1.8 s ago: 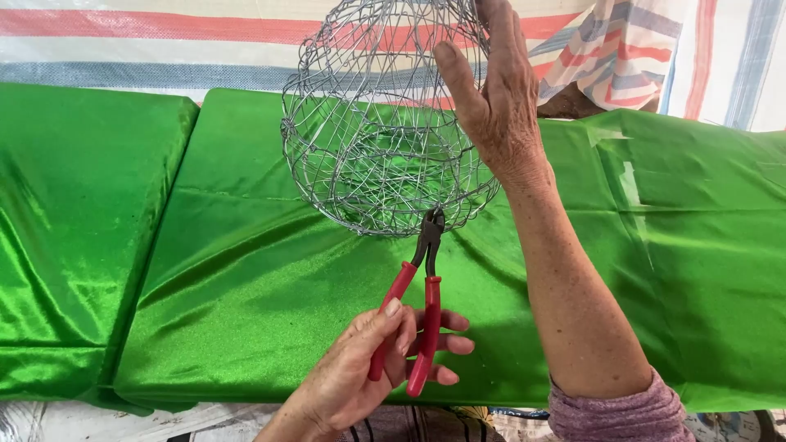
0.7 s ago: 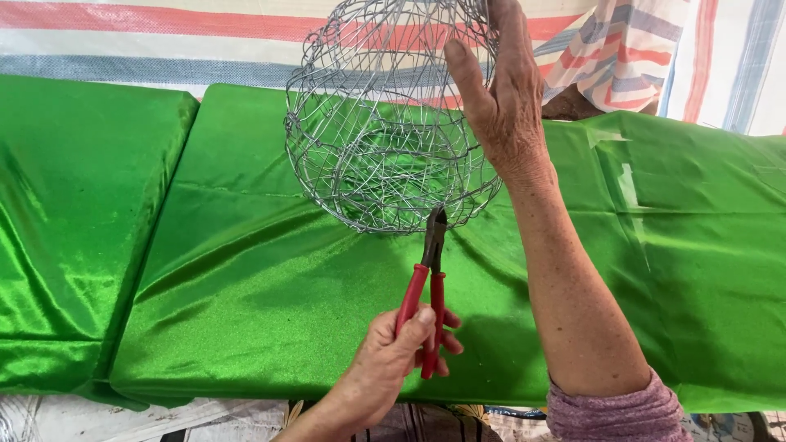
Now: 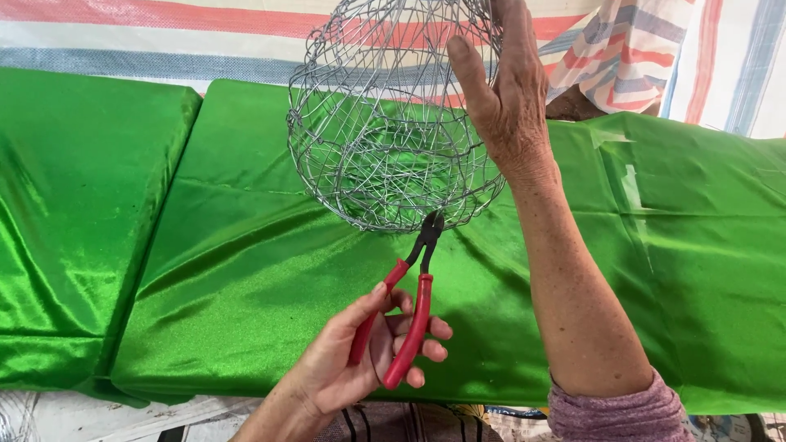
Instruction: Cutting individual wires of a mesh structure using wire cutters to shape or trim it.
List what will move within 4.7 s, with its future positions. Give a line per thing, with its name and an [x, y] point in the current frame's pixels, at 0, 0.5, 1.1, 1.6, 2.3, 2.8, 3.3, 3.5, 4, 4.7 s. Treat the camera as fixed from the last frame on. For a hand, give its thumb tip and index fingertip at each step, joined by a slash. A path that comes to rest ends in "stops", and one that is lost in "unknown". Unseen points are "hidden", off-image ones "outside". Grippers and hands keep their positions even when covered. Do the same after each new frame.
red-handled wire cutters: [411, 280] [411, 282] [413, 283] [420, 288] [346, 316] [321, 313] [309, 317] [306, 311] [303, 286] [362, 261]
woven wire mesh basket: [399, 118] [398, 119] [395, 120] [393, 121] [388, 115] [381, 115] [375, 113] [377, 109] [380, 102] [400, 93]
left hand: [385, 289]/[409, 311] [381, 286]/[423, 320] [393, 290]/[410, 321] [419, 313]/[428, 327] [338, 342]/[360, 352] [313, 333]/[328, 358] [298, 342]/[335, 344] [293, 336]/[334, 337] [288, 314]/[320, 327] [347, 288]/[371, 303]

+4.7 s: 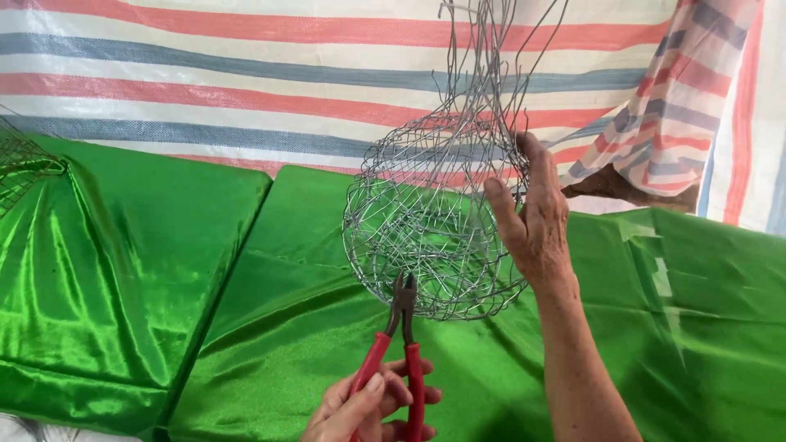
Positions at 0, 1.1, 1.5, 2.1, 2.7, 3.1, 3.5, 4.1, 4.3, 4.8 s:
red-handled wire cutters: [397, 351] [383, 333] [384, 353] [316, 312] [302, 318] [295, 344] [341, 397] [360, 397] [350, 385] [356, 368]
woven wire mesh basket: [440, 211] [432, 219] [429, 222] [429, 216] [445, 204] [457, 206] [462, 220] [456, 225] stops
left hand: [382, 377]/[403, 393] [370, 336]/[390, 371] [373, 366]/[391, 402] [321, 337]/[339, 320] [309, 339]/[322, 343] [296, 363]/[304, 380] [330, 413]/outside [341, 405]/outside [330, 394]/[334, 430] [345, 380]/[351, 416]
right hand: [493, 181]/[520, 135] [489, 180]/[516, 135] [486, 182]/[508, 135] [488, 197]/[508, 136] [526, 172]/[519, 141] [546, 155]/[525, 135] [525, 164]/[510, 137] [503, 164]/[494, 129] stops

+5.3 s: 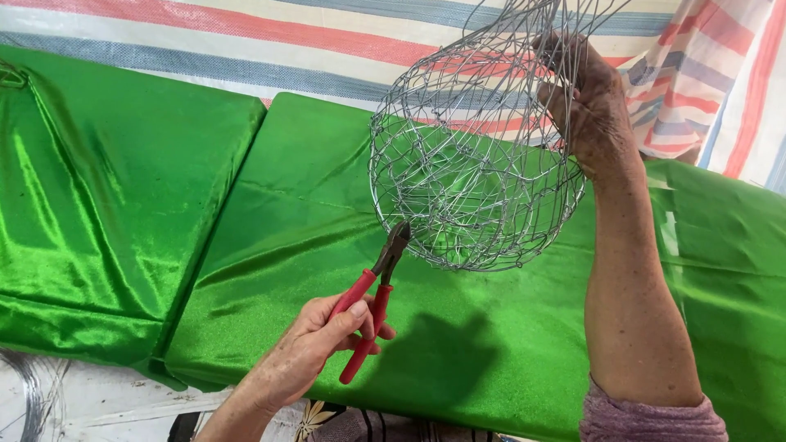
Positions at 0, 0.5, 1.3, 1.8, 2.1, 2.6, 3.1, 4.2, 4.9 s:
red-handled wire cutters: [373, 290] [372, 286] [373, 289] [361, 293] [363, 283] stops
left hand: [365, 306]/[368, 338] [363, 304]/[382, 316] [363, 313]/[374, 336] [354, 310]/[362, 335] [356, 297]/[364, 326] [353, 290]/[361, 320] [347, 288]/[353, 321] [340, 280]/[351, 314] [337, 275]/[355, 312]
right hand: [545, 89]/[534, 47] [541, 86]/[536, 44] [534, 86]/[533, 45] [545, 93]/[535, 40] [542, 70]/[537, 40] [548, 51]/[539, 42] [543, 87]/[531, 41] [543, 75]/[534, 43] [549, 45]/[547, 45]

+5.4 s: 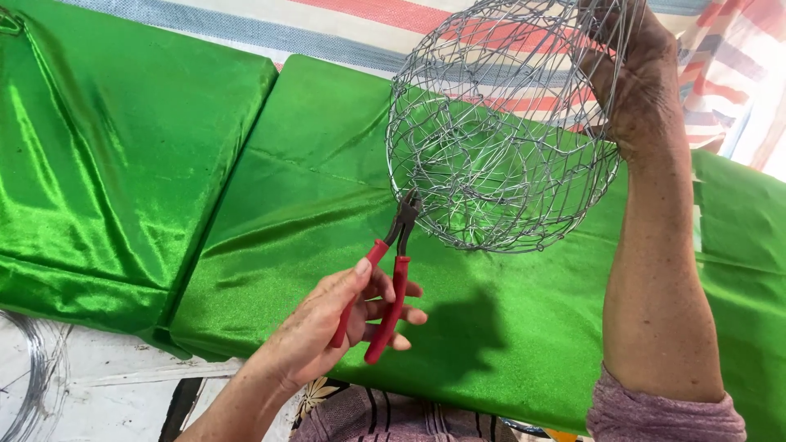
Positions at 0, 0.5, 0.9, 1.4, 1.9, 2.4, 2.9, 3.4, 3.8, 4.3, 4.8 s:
red-handled wire cutters: [387, 264] [383, 262] [383, 261] [382, 260] [382, 263] [383, 265] [387, 281] [366, 273] [364, 267] [367, 258] [370, 255]
left hand: [366, 262]/[391, 298] [366, 263]/[385, 301] [368, 261]/[385, 301] [366, 259]/[378, 301] [354, 253]/[371, 295] [354, 253]/[373, 294] [369, 286]/[386, 323] [351, 278]/[361, 317] [351, 262]/[357, 303] [352, 252]/[359, 297] [358, 250]/[363, 296]
right hand: [602, 16]/[598, 7] [604, 17]/[597, 10] [610, 10]/[600, 10] [610, 6]/[598, 11] [611, 5]/[600, 10] [614, 4]/[605, 10] [606, 17]/[604, 0] [608, 13]/[595, 6] [610, 11]/[594, 4] [606, 12]/[591, 5] [615, 0]/outside

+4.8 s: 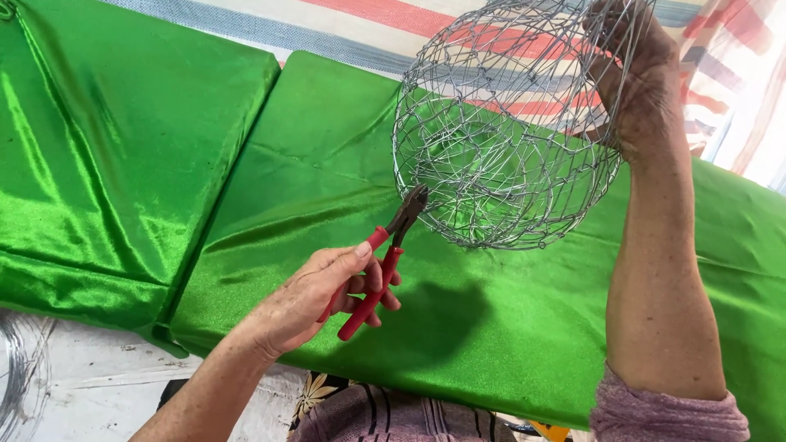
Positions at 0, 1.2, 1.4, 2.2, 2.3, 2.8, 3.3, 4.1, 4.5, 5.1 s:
red-handled wire cutters: [382, 250] [391, 256] [388, 255] [385, 252] [388, 251] [386, 251] [385, 248] [385, 252] [389, 255] [349, 251]
left hand: [370, 246]/[374, 291] [373, 254]/[382, 296] [369, 254]/[378, 295] [363, 243]/[374, 286] [367, 244]/[379, 289] [369, 248]/[374, 292] [374, 248]/[374, 291] [361, 240]/[370, 281] [363, 244]/[374, 286] [331, 262]/[343, 295]
right hand: [623, 7]/[603, 7] [611, 14]/[604, 16] [620, 9]/[610, 14] [618, 15]/[604, 14] [622, 13]/[605, 14] [619, 14]/[606, 13] [621, 11]/[606, 14] [613, 16]/[603, 17] [614, 22]/[610, 20] [602, 45]/[605, 4]

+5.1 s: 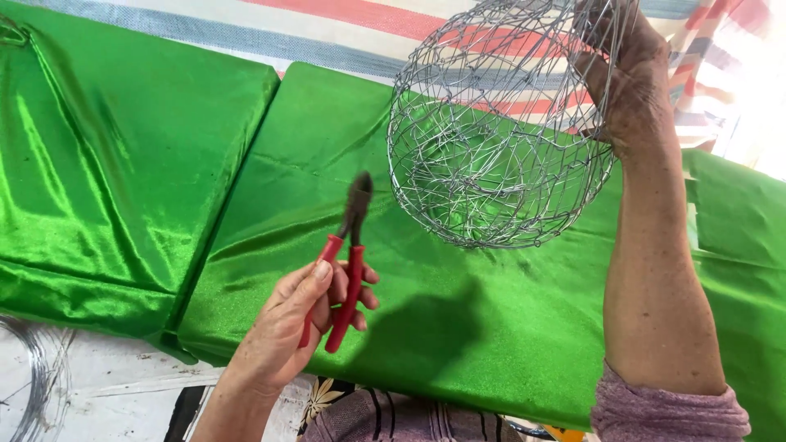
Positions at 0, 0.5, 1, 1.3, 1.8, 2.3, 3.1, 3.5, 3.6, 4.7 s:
red-handled wire cutters: [344, 255] [330, 153] [346, 143] [357, 130] [366, 132] [378, 174] [392, 313] [439, 340] [442, 336] [452, 316]
woven wire mesh basket: [502, 125] [504, 125] [503, 131] [499, 132] [497, 130] [519, 123] [506, 150] stops
left hand: [327, 266]/[339, 298] [344, 174]/[355, 165] [364, 155]/[371, 162] [371, 141]/[379, 151] [379, 143]/[387, 154] [388, 206]/[408, 200] [380, 330]/[407, 347] [421, 341]/[455, 370] [423, 337]/[457, 365] [440, 323]/[467, 348]
right hand: [591, 43]/[591, 3] [596, 51]/outside [571, 145]/[621, 104] [595, 103]/[603, 91] [606, 77]/[586, 91] [676, 49]/[638, 48] [612, 91]/[581, 85] [618, 87]/[579, 94] [616, 88]/[579, 95] [611, 90]/[579, 94]

